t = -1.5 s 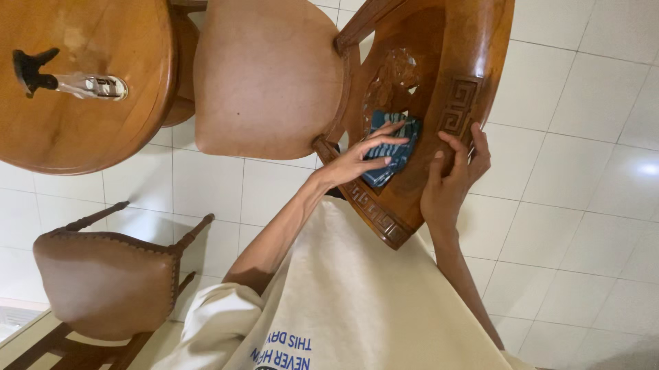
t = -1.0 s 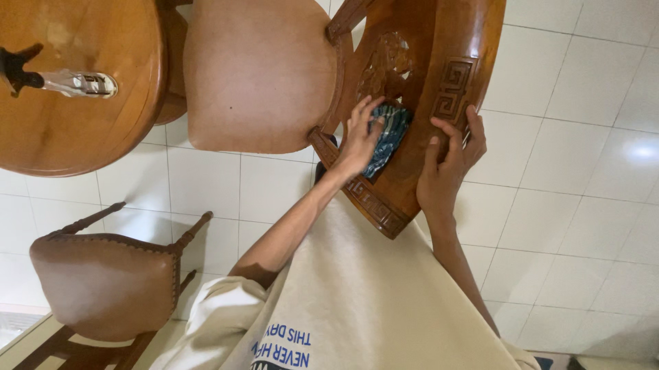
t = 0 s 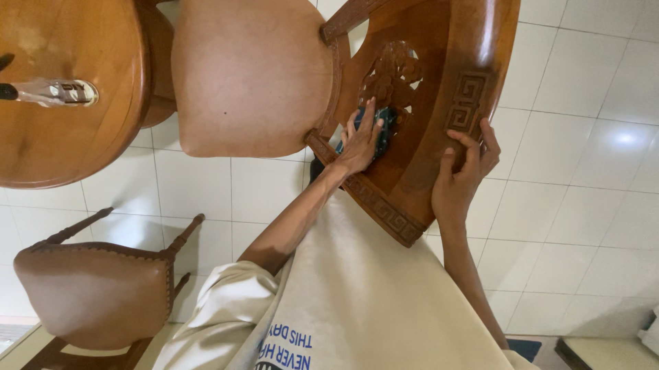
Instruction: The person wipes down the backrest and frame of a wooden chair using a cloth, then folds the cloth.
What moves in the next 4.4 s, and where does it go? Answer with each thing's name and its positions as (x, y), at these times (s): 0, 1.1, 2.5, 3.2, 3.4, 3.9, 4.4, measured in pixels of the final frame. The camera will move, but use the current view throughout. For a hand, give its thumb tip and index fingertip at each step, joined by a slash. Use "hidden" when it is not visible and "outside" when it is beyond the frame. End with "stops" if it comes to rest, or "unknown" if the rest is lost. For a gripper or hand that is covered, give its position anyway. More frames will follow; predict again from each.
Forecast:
blue-green plaid cloth: (371, 132) (388, 138) (399, 113) (384, 145) (382, 140) (371, 134) (364, 126)
left hand: (379, 124)/(371, 101) (408, 139)/(401, 105) (420, 112)/(412, 76) (402, 147)/(382, 119) (401, 142)/(379, 117) (388, 135)/(373, 116) (381, 121)/(364, 107)
right hand: (449, 151)/(447, 136) (447, 153)/(448, 138) (449, 151)/(451, 136) (444, 154)/(449, 141) (447, 155)/(452, 143) (455, 152)/(459, 138) (469, 156)/(470, 142)

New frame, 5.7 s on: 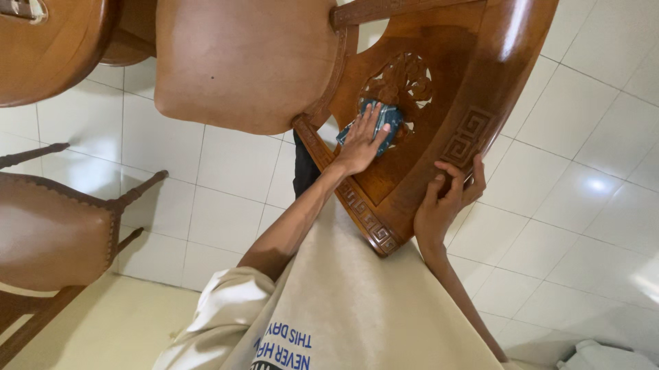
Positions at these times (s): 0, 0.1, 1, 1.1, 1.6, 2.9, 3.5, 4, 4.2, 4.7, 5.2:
blue-green plaid cloth: (373, 126) (367, 124) (349, 102) (352, 97) (357, 104) (365, 89) (394, 19) (393, 25) (392, 22) (371, 36) (359, 45)
left hand: (387, 126)/(378, 104) (381, 121)/(372, 99) (360, 112)/(364, 87) (362, 104)/(364, 79) (368, 116)/(374, 87) (377, 110)/(387, 80) (407, 45)/(423, 1) (402, 43)/outside (408, 32)/outside (384, 41)/(384, 1) (366, 46)/(362, 9)
right hand: (439, 179)/(437, 167) (440, 178)/(436, 166) (400, 160)/(395, 149) (398, 162)/(394, 149) (396, 161)/(392, 150) (396, 164)/(392, 151) (392, 165)/(389, 156) stops

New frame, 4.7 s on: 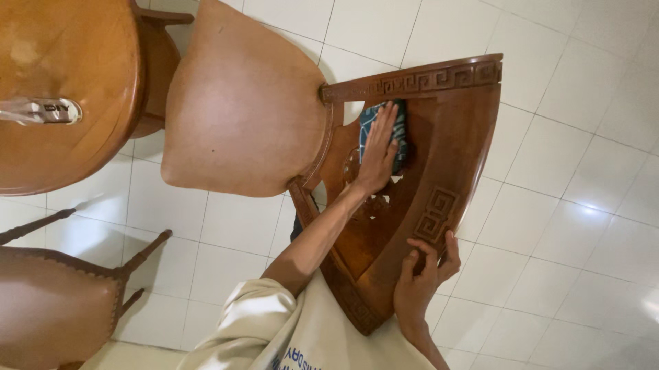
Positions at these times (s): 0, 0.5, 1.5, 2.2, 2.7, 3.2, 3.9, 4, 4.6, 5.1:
blue-green plaid cloth: (383, 135) (369, 135) (382, 157) (372, 139) (395, 144) (398, 133) (399, 124) (398, 126) (376, 203) (356, 237)
left hand: (394, 139)/(393, 107) (375, 135)/(371, 106) (396, 158)/(392, 126) (378, 131)/(369, 107) (417, 150)/(418, 114) (421, 136)/(424, 99) (416, 130)/(424, 97) (414, 130)/(422, 100) (390, 212)/(405, 185) (365, 252)/(382, 226)
right hand: (413, 254)/(410, 244) (414, 255)/(409, 246) (408, 257)/(406, 247) (408, 256)/(407, 246) (405, 257)/(404, 247) (406, 255)/(406, 247) (407, 253)/(409, 245) (407, 253)/(408, 245) (427, 250)/(425, 238) (425, 245)/(444, 236)

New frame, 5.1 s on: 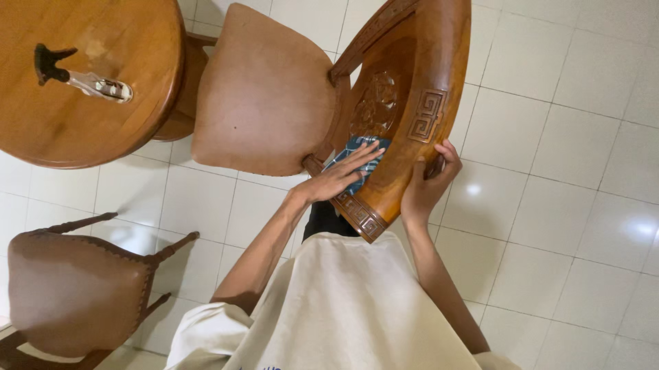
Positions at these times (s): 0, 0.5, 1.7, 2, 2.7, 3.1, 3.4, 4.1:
blue-green plaid cloth: (357, 162) (371, 138) (400, 140) (380, 179) (403, 140) (406, 129) (380, 179) (388, 167)
left hand: (366, 175)/(381, 152) (388, 140)/(390, 113) (421, 150)/(433, 118) (400, 194)/(412, 159) (429, 151)/(435, 111) (432, 134)/(435, 94) (402, 196)/(413, 158) (412, 176)/(418, 138)
right hand: (422, 160)/(438, 146) (429, 161)/(440, 150) (441, 168)/(443, 152) (450, 171)/(441, 154) (452, 179)/(441, 157) (454, 179)/(443, 159) (454, 177)/(441, 155) (431, 169)/(436, 147)

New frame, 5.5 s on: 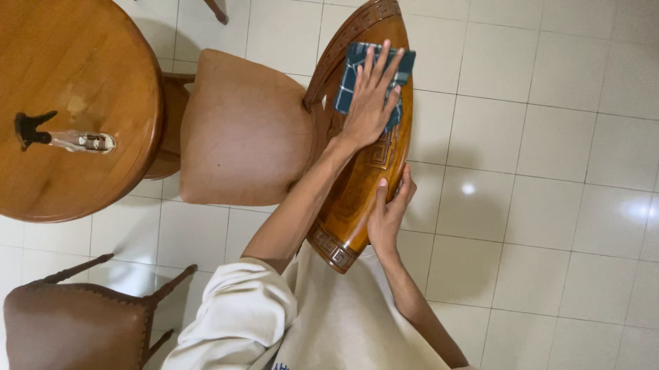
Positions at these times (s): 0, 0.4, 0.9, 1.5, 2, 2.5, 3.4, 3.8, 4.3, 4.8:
blue-green plaid cloth: (374, 83) (356, 175) (328, 231) (329, 226) (318, 212) (311, 210) (303, 207) (299, 203) (296, 205) (302, 207)
left hand: (396, 83)/(396, 49) (372, 185)/(381, 152) (350, 251)/(366, 221) (350, 240)/(357, 211) (328, 217)/(337, 193) (314, 220)/(332, 207) (297, 218)/(320, 202) (294, 211)/(315, 199) (290, 212)/(313, 199) (295, 215)/(317, 204)
right hand: (383, 183)/(406, 166) (388, 179)/(409, 163) (389, 177)/(410, 159) (379, 222)/(389, 206) (380, 218)/(394, 206) (376, 221)/(390, 206) (381, 220)/(396, 208) (378, 218)/(395, 204) (312, 235)/(318, 232) (309, 234)/(314, 218)

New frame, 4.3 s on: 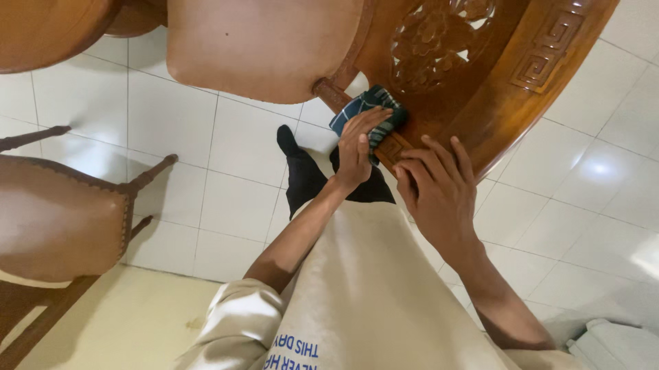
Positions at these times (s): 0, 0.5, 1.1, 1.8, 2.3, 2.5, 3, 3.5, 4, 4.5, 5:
blue-green plaid cloth: (368, 119) (375, 123) (343, 99) (323, 89) (322, 90) (325, 92) (334, 101) (355, 121) (369, 126) (370, 128) (373, 132)
left hand: (361, 129)/(388, 114) (367, 134)/(394, 123) (336, 108)/(359, 97) (322, 85)/(334, 77) (327, 83)/(332, 73) (326, 90)/(333, 79) (334, 104)/(347, 90) (352, 129)/(375, 110) (364, 145)/(393, 130) (365, 146)/(391, 132) (368, 152)/(391, 138)
right hand: (397, 167)/(402, 164) (388, 164)/(398, 143) (384, 163)/(393, 142) (383, 163)/(393, 144) (380, 162)/(391, 145) (379, 159)/(391, 141) (380, 162)/(390, 143) (379, 160)/(390, 140) (381, 163)/(388, 156) (380, 168)/(393, 164) (383, 164)/(394, 162)

